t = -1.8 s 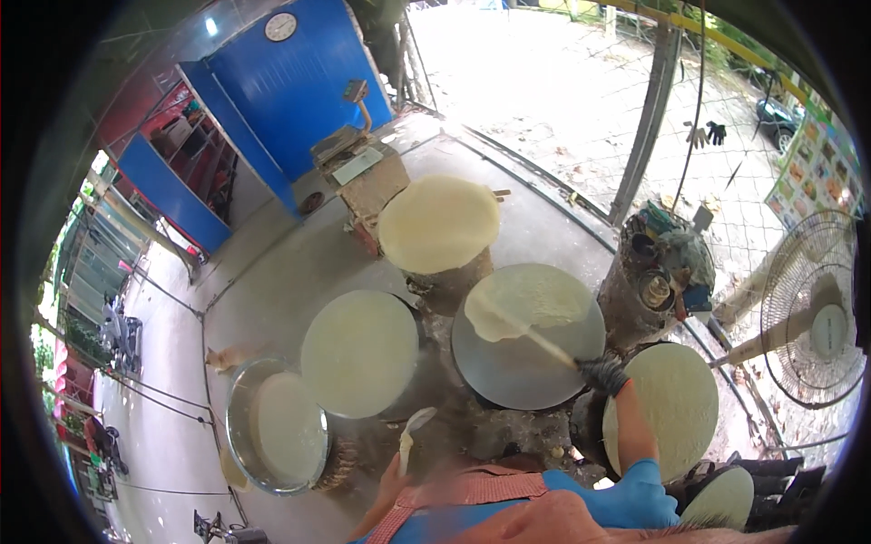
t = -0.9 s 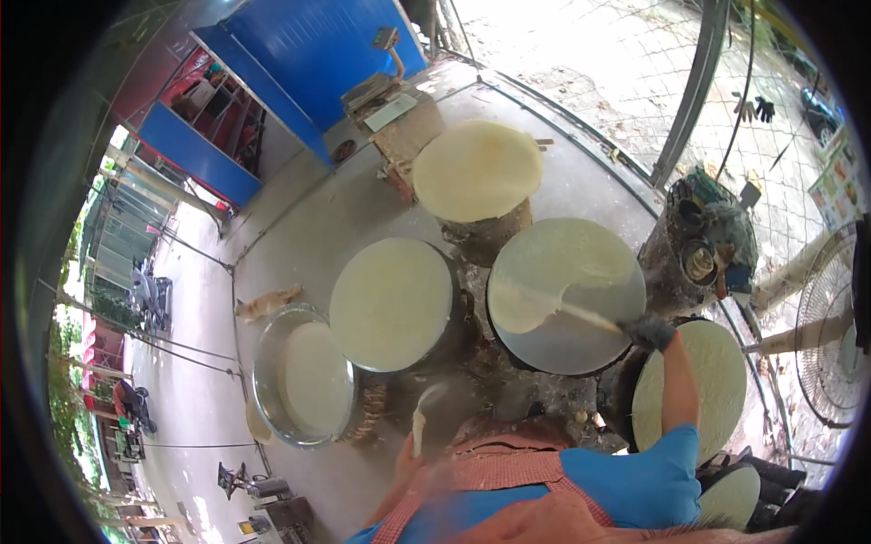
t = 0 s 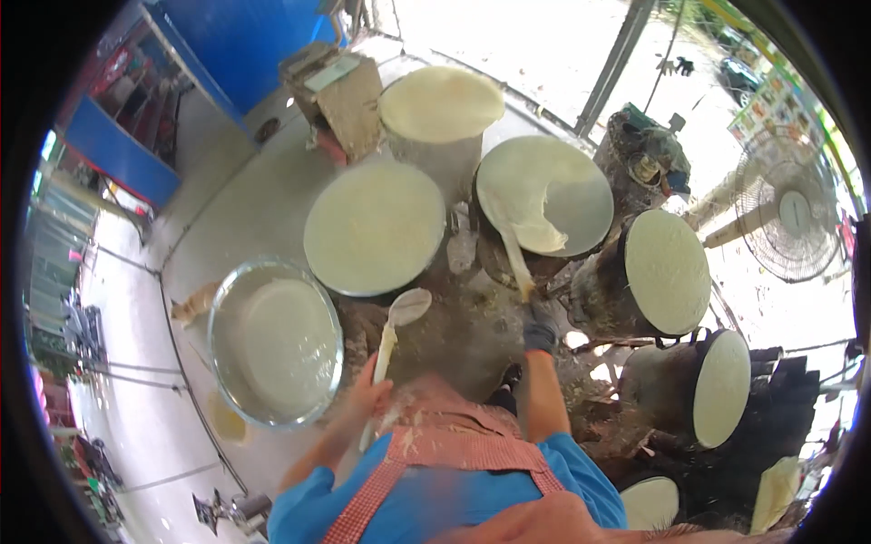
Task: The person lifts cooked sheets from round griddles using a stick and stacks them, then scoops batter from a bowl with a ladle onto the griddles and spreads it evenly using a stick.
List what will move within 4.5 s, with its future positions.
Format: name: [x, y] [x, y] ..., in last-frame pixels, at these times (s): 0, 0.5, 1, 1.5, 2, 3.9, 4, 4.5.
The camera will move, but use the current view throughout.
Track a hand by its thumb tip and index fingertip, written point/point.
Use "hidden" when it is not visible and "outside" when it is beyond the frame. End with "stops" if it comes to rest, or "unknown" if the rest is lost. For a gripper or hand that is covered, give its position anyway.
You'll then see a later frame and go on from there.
metal ladle with pale handle: [388, 343] [378, 353] [420, 331] [445, 328] [432, 338] [482, 272] [473, 280] [559, 411]
long flat wooden stick: [514, 258] [556, 263] [597, 231] [545, 250] [551, 219] [541, 271] [522, 280] [576, 517]
left hand: [390, 386]/[379, 357] [377, 397]/[381, 370] [411, 373]/[421, 352] [436, 365]/[446, 349] [433, 360]/[434, 347] [476, 285]/[486, 285] [461, 286]/[449, 302] [547, 409]/[551, 417]
right hand: [531, 308]/[536, 301] [557, 304]/[561, 302] [594, 271]/[595, 270] [577, 290]/[578, 285] [559, 244]/[560, 238] [557, 344]/[569, 332] [537, 352]/[548, 346] [546, 528]/[548, 531]

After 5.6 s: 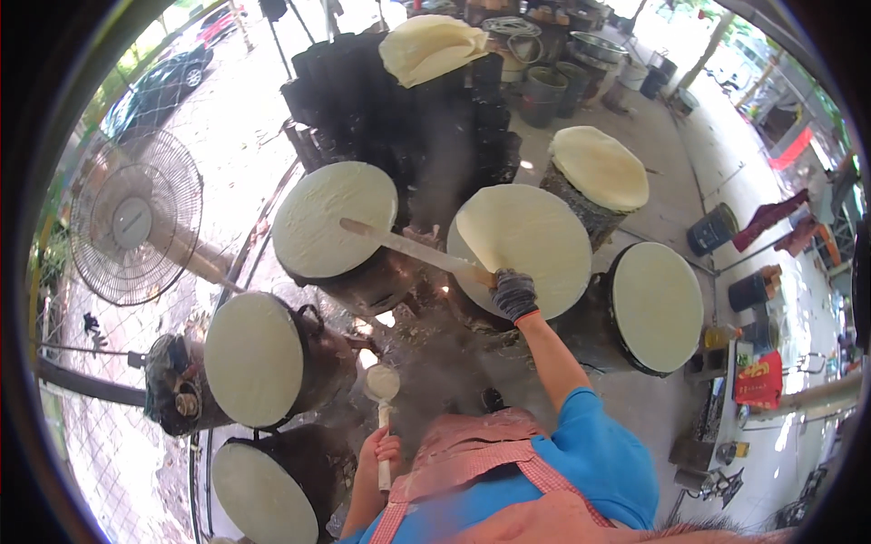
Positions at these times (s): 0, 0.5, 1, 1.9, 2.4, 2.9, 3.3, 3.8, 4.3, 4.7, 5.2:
metal ladle with pale handle: [384, 415] [386, 403] [409, 388] [462, 364] [473, 497] outside outside outside outside outside [518, 319]
long flat wooden stick: [419, 252] [507, 150] [574, 29] [674, 187] [398, 284] outside outside outside outside outside [596, 292]
round thin cooked sheet: [524, 245] [545, 233] [581, 141] [605, 169] stops
left hand: [384, 428]/[390, 424] [385, 417]/[393, 412] [411, 401]/[417, 401] [464, 383]/[475, 374] [482, 492]/[494, 496] outside outside outside outside outside [524, 337]/[523, 329]
right hand: [493, 287]/[500, 278] [570, 230]/[578, 226] [612, 87]/[615, 89] [649, 206]/[652, 218] [469, 293]/[467, 290] outside outside outside outside [521, 512]/[517, 506] [644, 339]/[647, 338]

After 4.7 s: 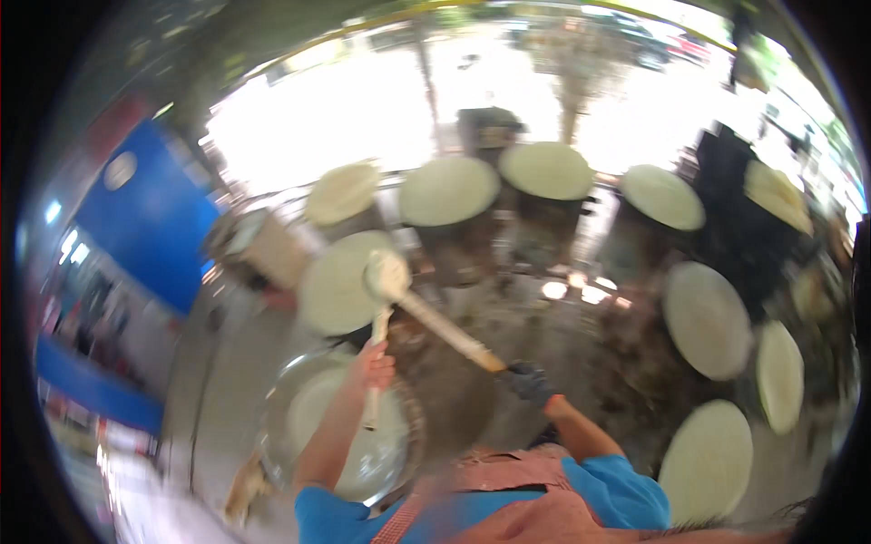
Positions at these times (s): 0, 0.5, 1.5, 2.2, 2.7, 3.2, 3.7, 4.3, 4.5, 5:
metal ladle with pale handle: [381, 324] [678, 288] [664, 272] [630, 268] [608, 276] [587, 277] [577, 276] [561, 284] [545, 280] [551, 254]
long flat wooden stick: [449, 333] [706, 381] [722, 333] [703, 328] [714, 328] [698, 324] [691, 332] [719, 310] [689, 311] [646, 343]
left hand: [382, 343]/[377, 359] [670, 297]/[673, 298] [647, 277]/[662, 266] [608, 277]/[620, 264] [587, 294]/[592, 278] [574, 297]/[574, 283] [567, 299]/[569, 281] [546, 307]/[549, 284] [531, 299]/[533, 282] [538, 268]/[545, 255]
right hand: [502, 376]/[502, 376] [685, 447]/[682, 457] [696, 356]/[698, 366] [696, 362]/[694, 360] [712, 363]/[709, 364] [708, 357]/[705, 358] [705, 371]/[707, 363] [729, 341]/[726, 344] [714, 353]/[711, 355] [625, 394]/[629, 395]

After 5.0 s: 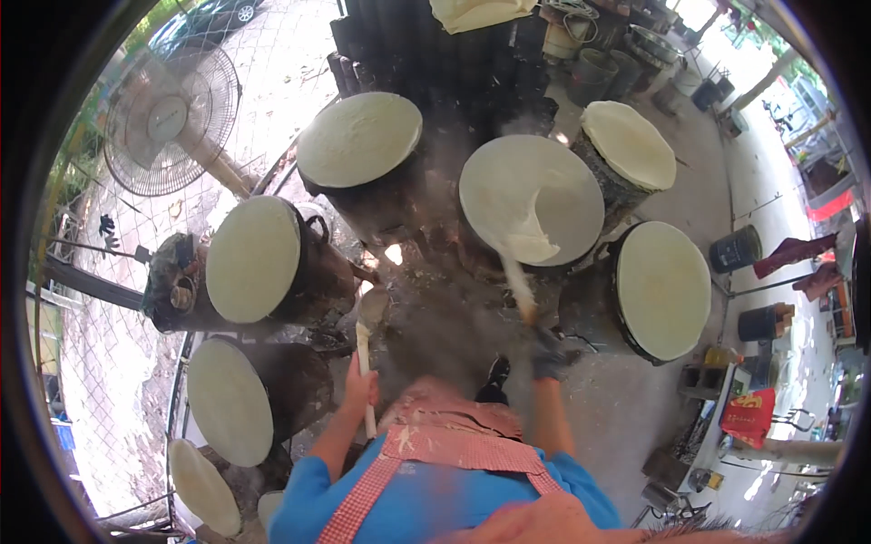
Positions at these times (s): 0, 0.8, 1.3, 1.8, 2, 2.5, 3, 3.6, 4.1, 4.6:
metal ladle with pale handle: [363, 347] [369, 357] [404, 347] [414, 350] [413, 347] [384, 332] [392, 307] [517, 234] [446, 275] [384, 322]
long flat wooden stick: [517, 283] [548, 250] [538, 274] [590, 207] [601, 182] [541, 243] [571, 229] [556, 254] [497, 239] [466, 180]
left hand: [376, 377]/[360, 351] [363, 391]/[376, 370] [399, 366]/[399, 374] [418, 374]/[410, 377] [417, 376]/[409, 379] [389, 358]/[379, 368] [393, 318]/[382, 331] [510, 246]/[504, 239] [447, 285]/[456, 281] [390, 326]/[390, 326]
right hand: [555, 343]/[557, 335] [549, 288]/[553, 285] [561, 310]/[565, 304] [594, 258]/[597, 256] [593, 217]/[592, 219] [562, 274]/[568, 267] [593, 263]/[595, 256] [561, 309]/[566, 304] [544, 306]/[553, 289] [508, 221]/[517, 214]

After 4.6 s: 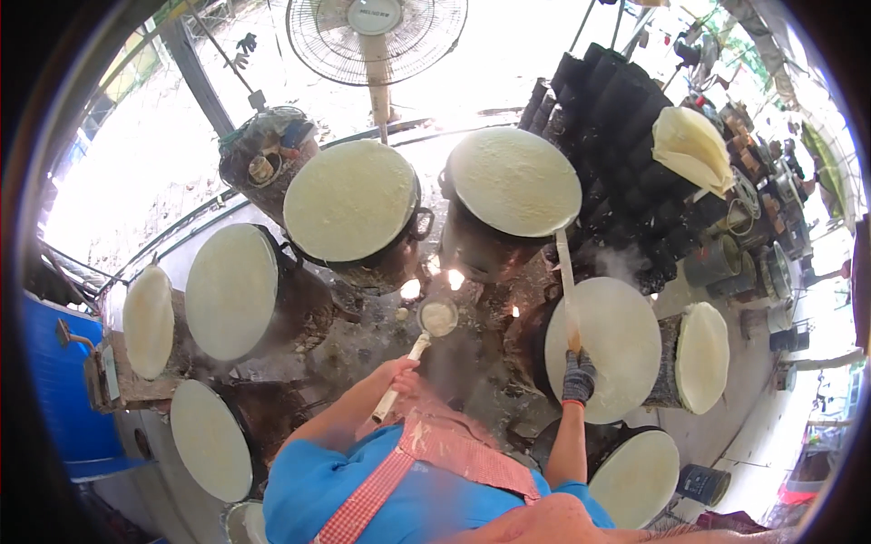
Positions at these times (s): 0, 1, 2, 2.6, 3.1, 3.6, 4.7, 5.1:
metal ladle with pale handle: [416, 352] [372, 377] [321, 410] [329, 400] [319, 435] [315, 496] [290, 525] outside
long flat wooden stick: [569, 292] [434, 284] [362, 317] [296, 159] [213, 131] hidden [132, 309] [256, 512]
round thin cooked sheet: [350, 200] [350, 200] [350, 200] [344, 176] [288, 111] [155, 298] [150, 328] [150, 328]
left hand: [419, 360]/[418, 359] [379, 386]/[381, 386] [329, 423]/[333, 434] [338, 413]/[338, 402] [332, 443]/[329, 433] [327, 498]/[325, 495] [305, 526]/[301, 523] outside
right hand: [573, 353]/[583, 351] [502, 316]/[508, 305] [438, 318]/[434, 301] [377, 160]/[383, 153] [275, 78]/[277, 72] [114, 288]/[114, 285] [160, 312]/[162, 301] [238, 489]/[235, 481]

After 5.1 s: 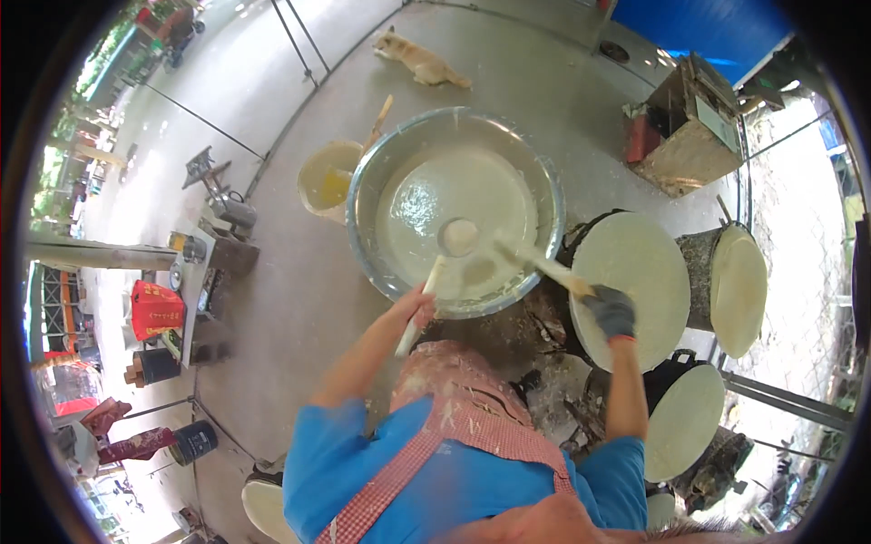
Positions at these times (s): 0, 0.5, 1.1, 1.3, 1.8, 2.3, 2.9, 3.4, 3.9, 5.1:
metal ladle with pale handle: [434, 275] [439, 269] [316, 115] [437, 238] [607, 431] outside [673, 537] [632, 483] [627, 488] [588, 460]
long flat wooden stick: [547, 268] [493, 293] [606, 197] [541, 301] [575, 438] outside outside [628, 526] outside [645, 532]
left hand: [433, 296]/[437, 284] [442, 274]/[441, 275] [329, 219]/[346, 134] [417, 273]/[411, 283] [594, 428]/[590, 433] outside [657, 531]/[675, 533] [615, 479]/[632, 476] [610, 484]/[631, 482] [556, 473]/[576, 457]
right hand: [586, 298]/[593, 293] [524, 325]/[539, 320] [601, 336]/[614, 324] [535, 356]/[540, 349] [533, 480]/[534, 480] outside outside [590, 538]/[592, 537] outside outside

